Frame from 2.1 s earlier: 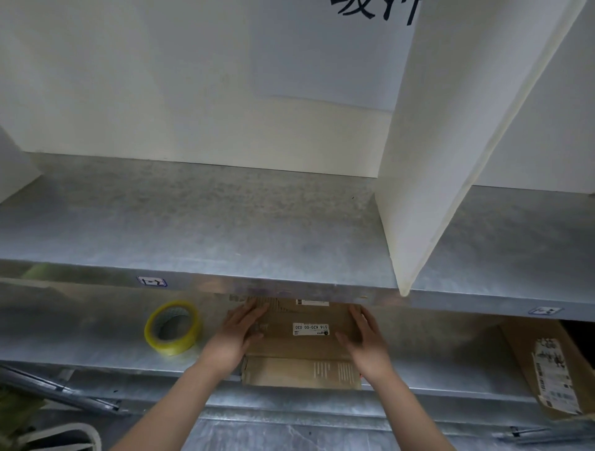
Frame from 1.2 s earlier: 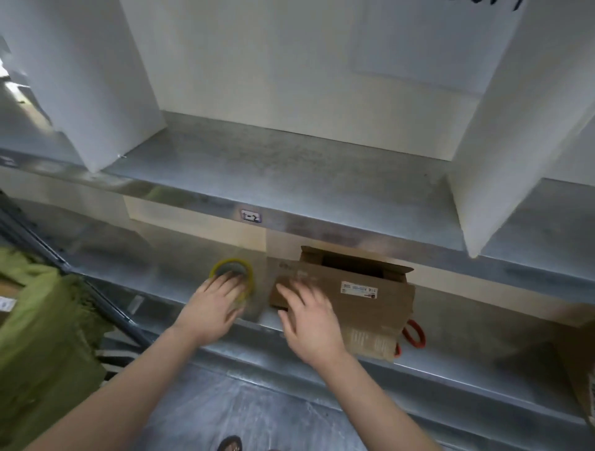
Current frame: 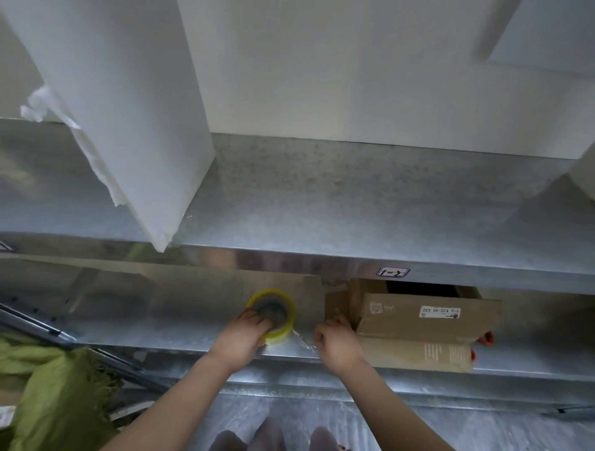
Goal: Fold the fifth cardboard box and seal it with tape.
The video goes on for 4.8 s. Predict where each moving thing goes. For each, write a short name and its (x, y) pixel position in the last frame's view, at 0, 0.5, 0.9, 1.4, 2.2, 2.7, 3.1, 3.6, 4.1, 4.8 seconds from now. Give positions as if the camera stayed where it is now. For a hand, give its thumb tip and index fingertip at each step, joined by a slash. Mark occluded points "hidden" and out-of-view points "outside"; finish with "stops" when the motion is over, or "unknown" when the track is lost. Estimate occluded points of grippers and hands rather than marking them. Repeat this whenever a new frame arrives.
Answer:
small brown cardboard box: (418, 325) (418, 325) (418, 325) (418, 325) (417, 328) (414, 327) (408, 325) (407, 327) (398, 327) (413, 323)
yellow tape roll: (271, 315) (292, 319) (368, 311) (439, 314) (430, 306) (435, 305) (442, 297) (435, 298) (433, 297) (467, 295)
left hand: (263, 339)/(268, 325) (293, 327)/(303, 304) (371, 325)/(368, 289) (450, 324)/(438, 289) (454, 308)/(433, 277) (453, 308)/(441, 285) (457, 292)/(448, 291) (456, 298)/(430, 287) (458, 300)/(420, 287) (493, 307)/(473, 273)
right hand: (320, 339)/(317, 340) (337, 323)/(347, 327) (427, 311)/(435, 310) (482, 309)/(479, 306) (466, 295)/(473, 301) (469, 301)/(476, 308) (473, 296)/(490, 306) (485, 301)/(487, 306) (464, 307)/(469, 308) (460, 324)/(468, 288)

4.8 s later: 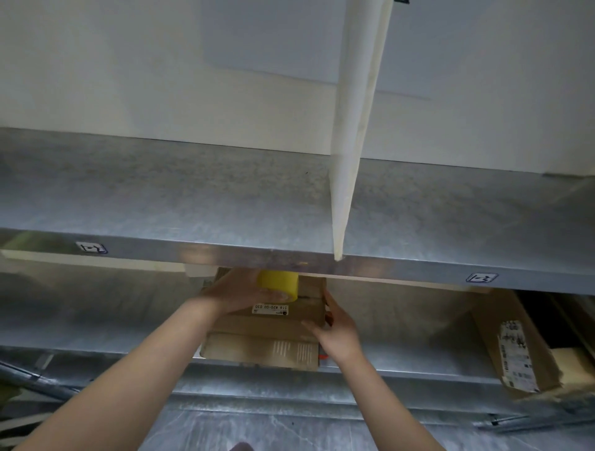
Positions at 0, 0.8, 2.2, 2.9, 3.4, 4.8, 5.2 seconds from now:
small brown cardboard box: (268, 321) (254, 321) (253, 324) (253, 322) (246, 322) stops
yellow tape roll: (277, 286) (216, 289) (167, 304) (158, 310) (146, 313) (148, 316) (140, 320)
orange-handled scissors: (325, 339) (325, 339) (325, 339) (325, 339) (325, 339) (322, 324) (289, 334)
left hand: (293, 297)/(290, 266) (223, 292)/(221, 277) (176, 306)/(181, 282) (173, 304)/(179, 286) (163, 310)/(169, 287) (164, 316)/(162, 292) (160, 318)/(162, 293)
right hand: (301, 319)/(322, 286) (293, 319)/(305, 286) (289, 316)/(300, 285) (291, 317)/(295, 287) (263, 309)/(271, 286) (321, 330)/(334, 328) (290, 346)/(305, 342)

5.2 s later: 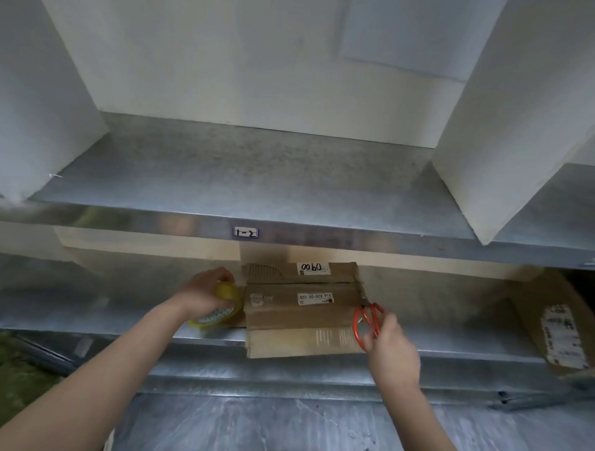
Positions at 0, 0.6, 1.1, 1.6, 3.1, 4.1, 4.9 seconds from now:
small brown cardboard box: (303, 307) (303, 307) (288, 298) stops
yellow tape roll: (217, 305) (204, 309) (198, 302) (192, 306) (190, 308) (193, 305) (198, 308)
orange-handled scissors: (367, 318) (244, 312) (249, 305) (213, 343) (216, 346) (321, 333) (365, 310)
left hand: (235, 303)/(233, 280) (223, 309)/(225, 283) (210, 313)/(217, 284) (205, 313)/(209, 288) (206, 311)/(210, 288) (206, 311)/(207, 286) (212, 315)/(205, 289)
right hand: (366, 329)/(380, 326) (251, 317)/(259, 296) (256, 311)/(262, 290) (197, 353)/(231, 357) (198, 360)/(233, 341) (313, 346)/(329, 327) (366, 317)/(372, 304)

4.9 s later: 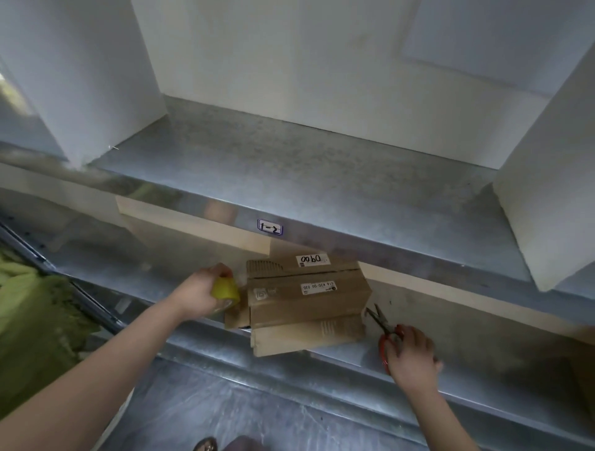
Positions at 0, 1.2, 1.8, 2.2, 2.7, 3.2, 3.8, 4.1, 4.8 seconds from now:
small brown cardboard box: (307, 300) (298, 308) stops
yellow tape roll: (221, 293) (213, 275) (210, 280) (211, 277) (204, 281) (207, 277) (203, 273) (199, 274) (188, 278)
left hand: (232, 302)/(231, 276) (218, 286)/(230, 271) (213, 293)/(230, 273) (206, 286)/(229, 270) (214, 286)/(230, 268) (210, 295)/(226, 271) (202, 281)/(219, 267) (203, 293)/(212, 271) (213, 276)/(209, 274)
right hand: (388, 340)/(398, 327) (248, 300)/(257, 276) stops

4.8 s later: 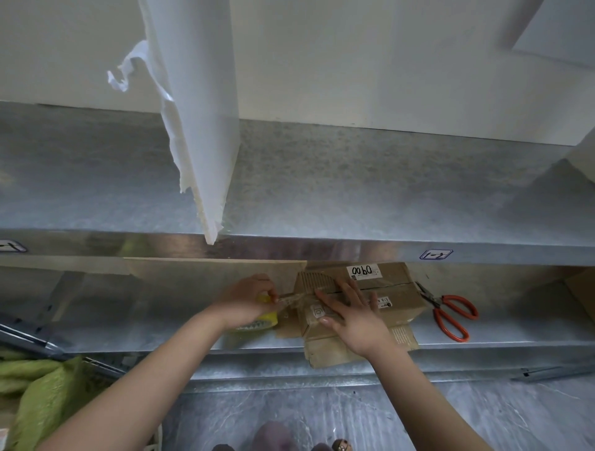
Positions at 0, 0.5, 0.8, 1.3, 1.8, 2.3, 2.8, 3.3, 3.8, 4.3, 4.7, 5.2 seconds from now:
yellow tape roll: (255, 314) (246, 294) (249, 315) (253, 319) (258, 323) (253, 316) (249, 317) (248, 312) (251, 308) (247, 306) (246, 311) (246, 312)
orange-handled scissors: (445, 310) (445, 310) (445, 310) (449, 306) (439, 308) (420, 328) (302, 350) (302, 341) (302, 342) (308, 344) (297, 332) (297, 331)
left hand: (281, 304)/(276, 304) (274, 288)/(273, 288) (277, 298)/(271, 298) (284, 302)/(275, 300) (283, 301)/(278, 299) (276, 291)/(274, 291) (277, 294)/(272, 293) (277, 291)/(273, 291) (280, 288)/(276, 289) (275, 284)/(272, 285) (275, 290)/(273, 289) (276, 294)/(273, 294)
right hand: (321, 314)/(318, 289) (320, 313)/(315, 290) (314, 309)/(309, 282) (438, 319)/(436, 300) (443, 308)/(452, 311) (414, 337)/(429, 332) (291, 342)/(293, 357) (295, 337)/(296, 351) (292, 335)/(289, 347) (300, 337)/(298, 349) (291, 323)/(289, 332) (289, 326)/(296, 338)

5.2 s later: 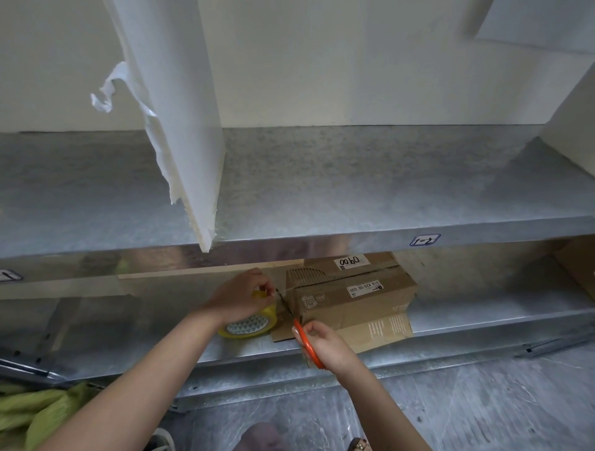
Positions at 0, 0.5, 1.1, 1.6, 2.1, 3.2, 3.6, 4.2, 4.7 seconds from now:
small brown cardboard box: (350, 298) (350, 298) (350, 298) (350, 298) (350, 298) (350, 298) (350, 298) (355, 299) (355, 314)
yellow tape roll: (248, 318) (245, 322) (248, 339) (252, 354) (249, 327) (195, 329) (187, 326) (190, 334) (190, 334)
orange-handled scissors: (300, 331) (330, 326) (433, 288) (419, 292) (434, 296) stops
left hand: (276, 297)/(273, 298) (271, 302)/(265, 302) (276, 315)/(269, 314) (284, 328)/(278, 328) (268, 326)/(262, 321) (207, 389)/(208, 340) (231, 342)/(225, 304) (328, 291)/(299, 269) (327, 321)/(309, 306)
right hand: (292, 327)/(300, 338) (325, 345)/(337, 314) (439, 297)/(450, 282) (439, 301)/(435, 288) (281, 333)/(284, 307) (240, 344)/(245, 343) (240, 341)/(248, 321) (387, 279)/(394, 261) (384, 294)/(384, 267)

